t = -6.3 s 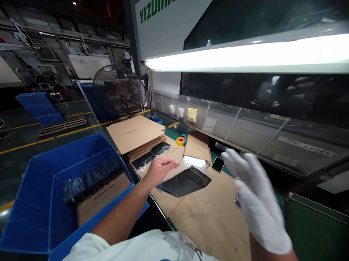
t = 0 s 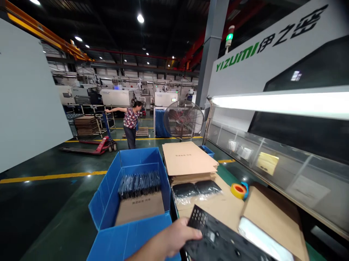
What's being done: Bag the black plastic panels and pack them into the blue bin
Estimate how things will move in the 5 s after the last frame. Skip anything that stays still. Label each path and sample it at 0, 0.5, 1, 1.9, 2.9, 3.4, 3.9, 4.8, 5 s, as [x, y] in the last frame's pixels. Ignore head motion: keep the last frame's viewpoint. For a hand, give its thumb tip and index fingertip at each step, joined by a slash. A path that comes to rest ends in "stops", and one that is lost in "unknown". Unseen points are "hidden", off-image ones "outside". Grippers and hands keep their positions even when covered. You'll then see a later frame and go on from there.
black vented plastic panel: [226, 241] [230, 250] [232, 251] outside hidden hidden hidden [280, 260] [280, 259]
left hand: [202, 235]/[203, 231] [193, 227]/[207, 221] [201, 214]/[201, 188] [215, 223]/[222, 216] [255, 240]/[262, 234] [257, 231]/[254, 230] [257, 223]/[259, 226] [253, 223]/[258, 228] [252, 223]/[257, 228]

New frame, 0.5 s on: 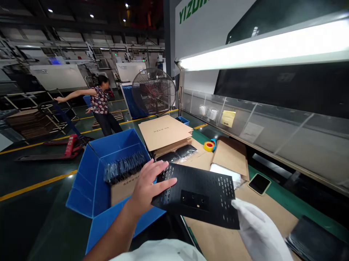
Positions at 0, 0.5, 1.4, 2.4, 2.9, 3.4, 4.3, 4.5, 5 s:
black vented plastic panel: [196, 194] [198, 194] [215, 208] hidden hidden hidden [234, 184] stops
left hand: [167, 189]/[176, 181] [171, 178]/[170, 156] [187, 179]/[193, 172] [221, 177]/[225, 172] [222, 172]/[220, 171] [222, 166]/[223, 168] [219, 167]/[223, 169] [219, 167]/[222, 170] [217, 169]/[222, 170]
right hand: [240, 209]/[234, 203] [236, 211]/[233, 197] [246, 210]/[242, 198] unknown

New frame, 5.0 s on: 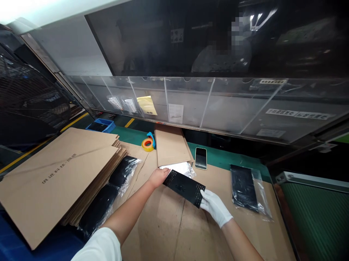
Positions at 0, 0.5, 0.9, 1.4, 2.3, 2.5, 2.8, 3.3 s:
black vented plastic panel: [184, 188] [186, 188] [184, 185] [177, 187] [161, 235] [213, 246] outside outside
clear plastic bag: [176, 171] [175, 171] [176, 175] [175, 182] [165, 239] [212, 231] [216, 260] outside
left hand: [166, 174]/[171, 171] [165, 177]/[172, 175] [169, 184]/[177, 180] [177, 201]/[183, 196] outside unknown
right hand: [199, 189]/[198, 190] [200, 190]/[198, 189] [194, 192]/[192, 189] [188, 196]/[187, 191] outside/[212, 256] outside/[234, 252] outside outside

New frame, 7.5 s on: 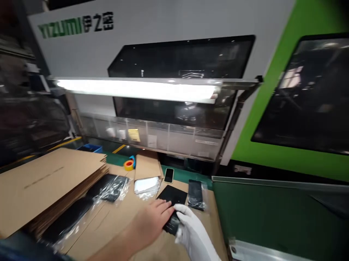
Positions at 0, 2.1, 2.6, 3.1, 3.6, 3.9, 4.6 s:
black vented plastic panel: [171, 205] [112, 189] stops
clear plastic bag: [171, 208] [114, 190] stops
black vented plastic panel: hidden [144, 247] [144, 248] [141, 251] [145, 256] [146, 258] [147, 249]
left hand: [165, 218]/[179, 207] [114, 227]/[121, 213] [114, 224]/[123, 211] [109, 229]/[118, 221] [111, 234]/[122, 220] [112, 234]/[124, 214] [114, 229]/[124, 217]
right hand: [180, 212]/[175, 207] [187, 221]/[180, 204] unknown

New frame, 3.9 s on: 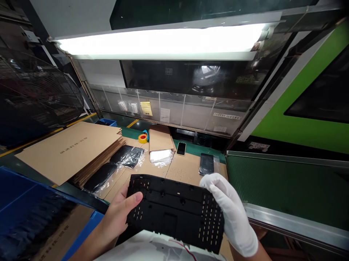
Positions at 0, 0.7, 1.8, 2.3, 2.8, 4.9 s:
black vented plastic panel: [176, 211] [176, 204] [180, 198] [193, 160] [189, 167] hidden
left hand: [143, 190]/[149, 176] [144, 187]/[150, 179] [155, 187]/[159, 180] [145, 164]/[152, 157] [151, 170]/[151, 169] [158, 158]/[157, 158]
right hand: [208, 183]/[208, 193] [210, 178]/[208, 190] [214, 175]/[212, 185] [219, 176]/[221, 171] [216, 180]/[218, 172] unknown

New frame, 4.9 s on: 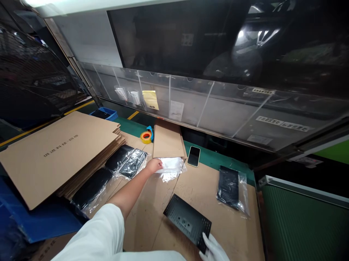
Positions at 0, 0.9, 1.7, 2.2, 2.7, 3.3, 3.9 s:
black vented plastic panel: hidden [176, 178] [181, 175] [172, 172] [168, 186] [157, 224] [204, 231]
clear plastic bag: [171, 165] [173, 165] [172, 168] [170, 170] [165, 184] [151, 227] [209, 232]

